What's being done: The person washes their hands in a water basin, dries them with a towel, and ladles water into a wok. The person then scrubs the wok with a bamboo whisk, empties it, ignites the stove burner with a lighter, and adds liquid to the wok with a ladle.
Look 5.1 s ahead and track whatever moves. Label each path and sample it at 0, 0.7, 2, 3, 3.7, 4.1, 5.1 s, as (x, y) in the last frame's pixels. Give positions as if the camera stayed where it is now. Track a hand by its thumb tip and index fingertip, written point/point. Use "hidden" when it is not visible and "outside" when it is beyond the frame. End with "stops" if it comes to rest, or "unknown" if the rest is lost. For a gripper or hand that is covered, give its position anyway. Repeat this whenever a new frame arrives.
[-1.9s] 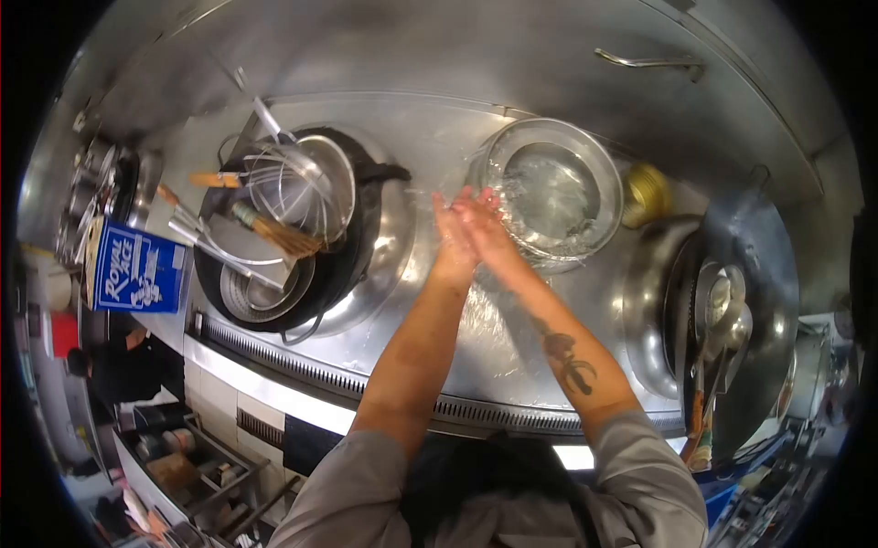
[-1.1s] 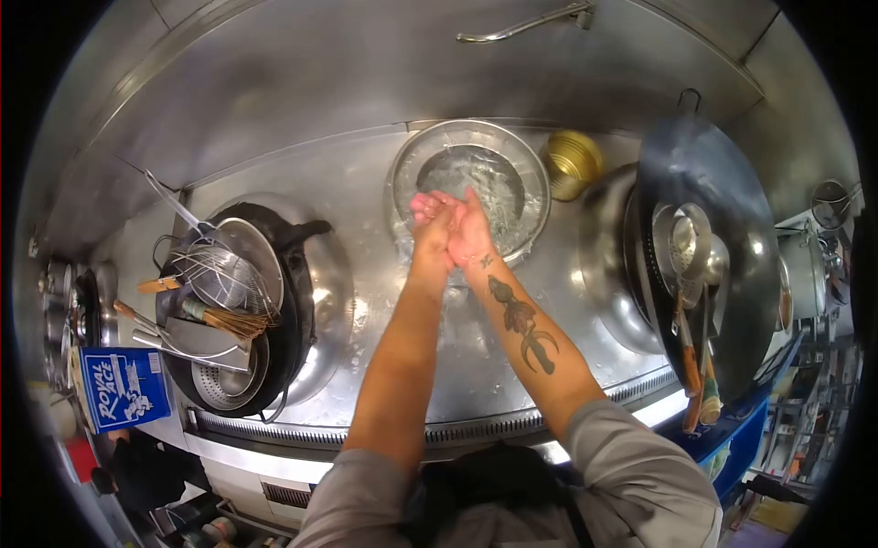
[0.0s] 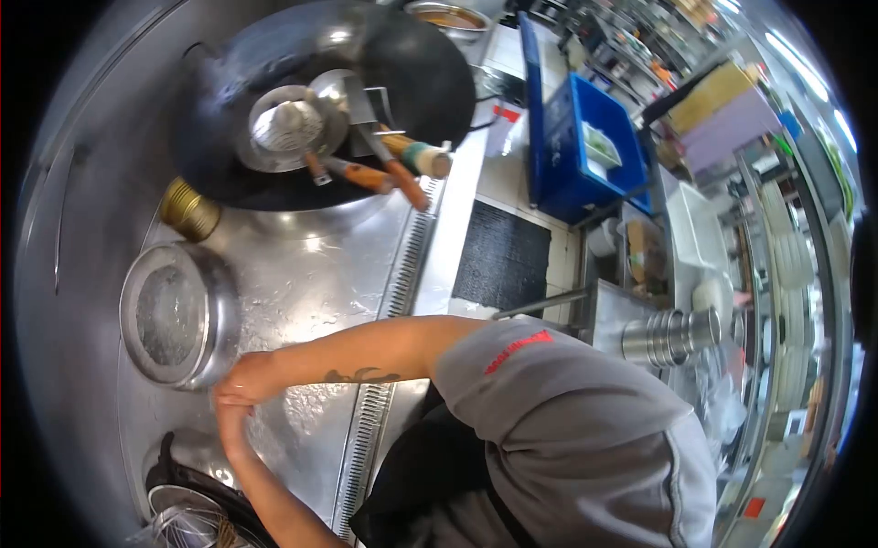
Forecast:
white perforated plastic basket: (697, 229) (697, 229) (697, 229) (675, 228) (674, 237) stops
purple towel: (727, 133) (727, 133) (727, 133) (736, 130) (725, 113) (724, 112) (733, 141)
left hand: (257, 392)/(253, 388) (473, 280)/(457, 264) (594, 184)/(585, 185) (692, 158)/(690, 156) (690, 146)/(691, 153) (692, 148)/(693, 157) (706, 137)/(710, 146)
right hand: (230, 406)/(238, 397) (500, 233)/(500, 227) (621, 234)/(619, 244) (685, 199)/(687, 207) (705, 146)/(709, 147) (697, 144)/(693, 146) (691, 139)/(697, 144)

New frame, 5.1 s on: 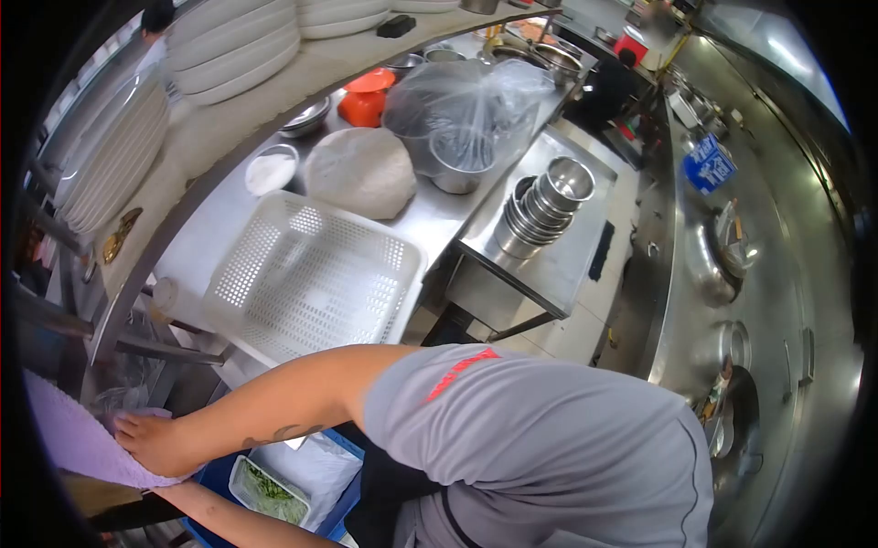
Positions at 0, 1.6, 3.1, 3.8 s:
purple towel: (75, 436) (87, 471) hidden (155, 480)
left hand: (121, 463)/(112, 429) (156, 485)/(154, 474) (486, 468)/(487, 469) (520, 468)/(522, 460)
right hand: (152, 466)/(133, 445) (208, 494)/(198, 489) (474, 382)/(462, 376) (435, 364)/(437, 356)

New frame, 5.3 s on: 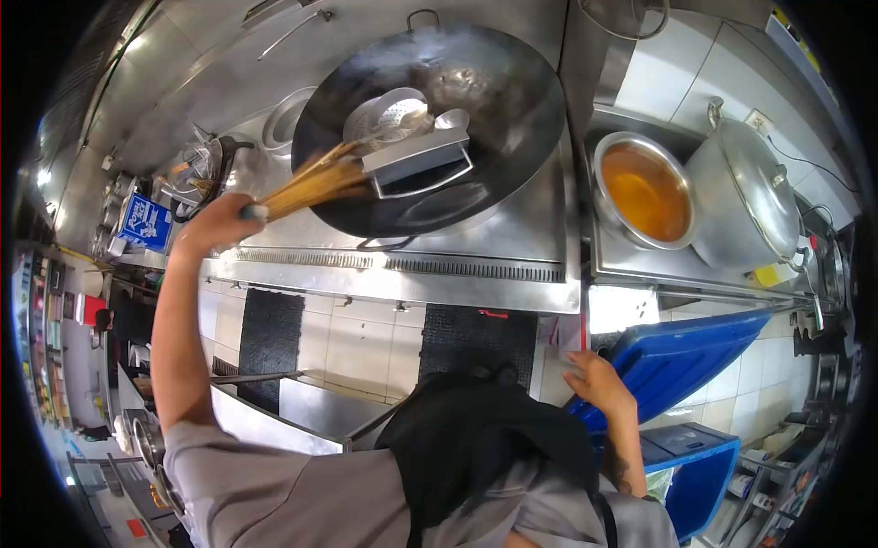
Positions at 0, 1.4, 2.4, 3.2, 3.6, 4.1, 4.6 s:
bamboo wok whisk: (302, 189) (548, 255) stops
metal guard plate with curved handle: (418, 162) (420, 160) (423, 324) (428, 286) stops
long steel ladle with wooden grip: (436, 134) (436, 134) (436, 134) (386, 166) (431, 121) (635, 231) (557, 281)
left hand: (264, 225)/(261, 210) (411, 186)/(405, 183) (387, 310)/(382, 302) (343, 192)/(339, 184) (408, 155)/(403, 166) (345, 166)/(334, 145) (358, 162)/(344, 161)
right hand: (566, 375)/(570, 354) (554, 290)/(565, 269) (460, 312)/(457, 305) (477, 297)/(477, 281) (415, 226)/(427, 189) (550, 365)/(558, 369) (523, 374)/(529, 379)

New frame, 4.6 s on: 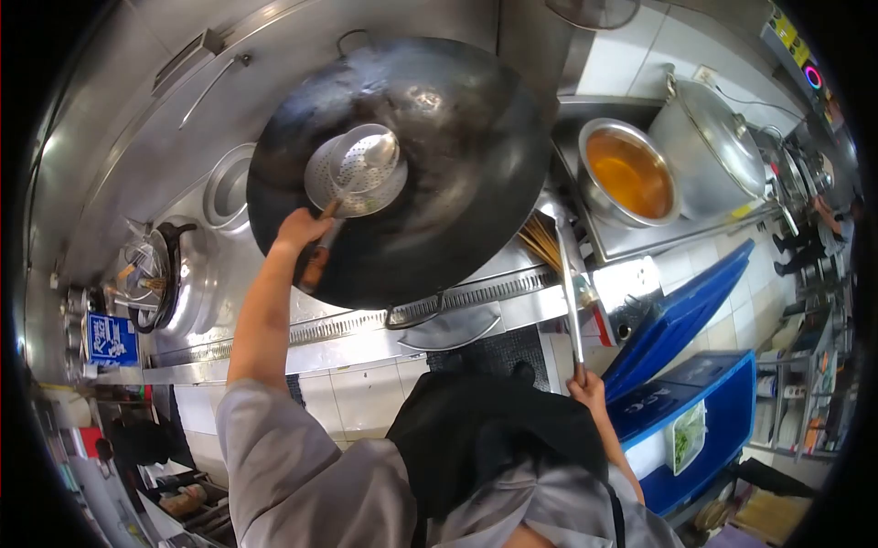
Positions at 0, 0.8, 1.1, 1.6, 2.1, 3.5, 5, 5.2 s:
long steel ladle with wooden grip: (567, 281) (545, 281) (543, 268) (543, 268) (543, 268) (543, 268) (540, 279) (541, 275)
small perforated skimmer: (357, 171) (361, 175) (393, 166) (646, 273) (652, 228) hidden hidden hidden
large round strainer with wooden handle: (350, 181) (350, 181) (350, 181) (350, 181) (350, 181) (273, 163) (300, 303) (303, 303)
left hand: (335, 223)/(316, 224) (331, 218)/(335, 223) (424, 232)/(434, 230) (622, 311)/(621, 317) (670, 246)/(665, 250) (287, 253)/(286, 256) (327, 362)/(330, 360) (335, 362)/(337, 357)
right hand: (570, 380)/(575, 382) (573, 326)/(583, 312) (576, 315)/(580, 287) (687, 356)/(693, 340) (699, 385)/(705, 372) (627, 324)/(626, 311) (546, 331)/(557, 311) (547, 329)/(556, 313)

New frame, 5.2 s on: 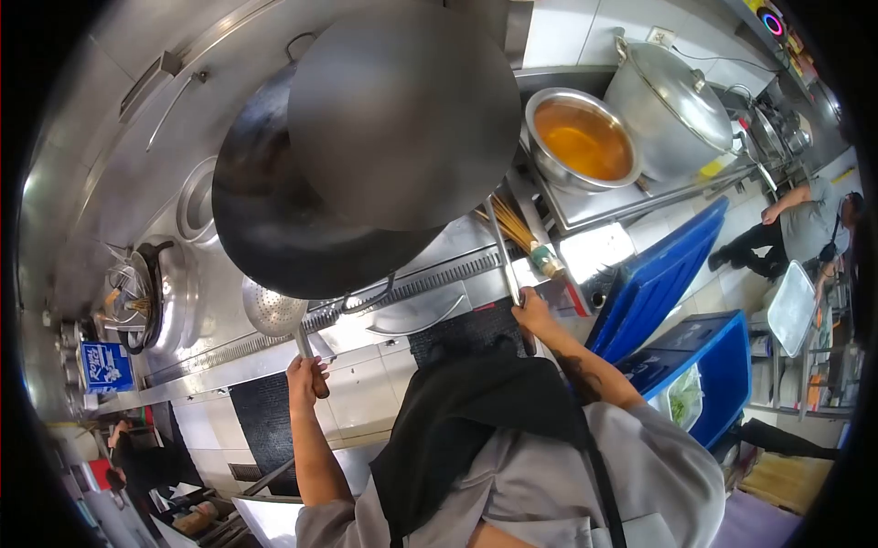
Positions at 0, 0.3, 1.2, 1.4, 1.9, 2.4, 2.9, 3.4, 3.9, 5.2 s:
long steel ladle with wooden grip: (503, 253) (536, 224) (402, 118) (262, 144) (192, 187) (183, 212) (213, 150) (292, 82) (189, 150) (250, 173)
left hand: (311, 359)/(313, 354) (294, 355)/(275, 346) (364, 315)/(355, 316) (330, 332)/(319, 318) (314, 394)/(293, 380) (304, 399)/(281, 391) (302, 398)/(290, 391) (306, 396)/(300, 391) (301, 395)/(302, 391) (363, 329)/(347, 301)
right hand: (516, 307)/(524, 289) (544, 312)/(549, 300) (489, 229)/(479, 204) (304, 185)/(302, 174) (198, 204)/(199, 204) (178, 205)/(182, 202) (224, 147)/(219, 161) (315, 117)/(318, 108) (203, 166)/(206, 166) (265, 163)/(258, 177)

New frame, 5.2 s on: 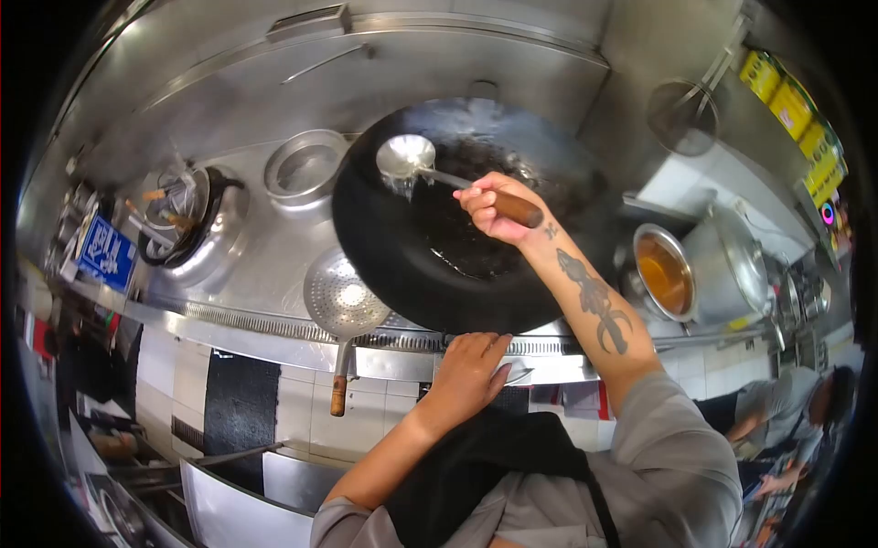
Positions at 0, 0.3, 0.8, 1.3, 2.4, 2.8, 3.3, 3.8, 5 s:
bamboo wok whisk: (589, 337) (589, 337) (589, 337) (589, 337) (634, 355) (553, 259) (454, 227) (414, 235) (456, 175)
long steel ladle with wooden grip: (453, 179) (538, 176) (660, 231) (605, 319) (551, 357) stops
left hand: (505, 367)/(508, 338) (505, 355)/(500, 338) (507, 356)/(494, 353) (501, 354)/(492, 354) (504, 353)/(493, 352) (499, 355)/(487, 355) (489, 360)/(476, 360) (489, 361)/(474, 361) (491, 354)/(476, 356)
right hand: (477, 181)/(458, 188) (540, 201)/(542, 203) (642, 275)/(644, 256) (587, 359)/(598, 338) (637, 381)/(623, 380) (606, 304)/(601, 267) (488, 244)/(480, 222) (450, 253)/(444, 239) (469, 201)/(473, 199)

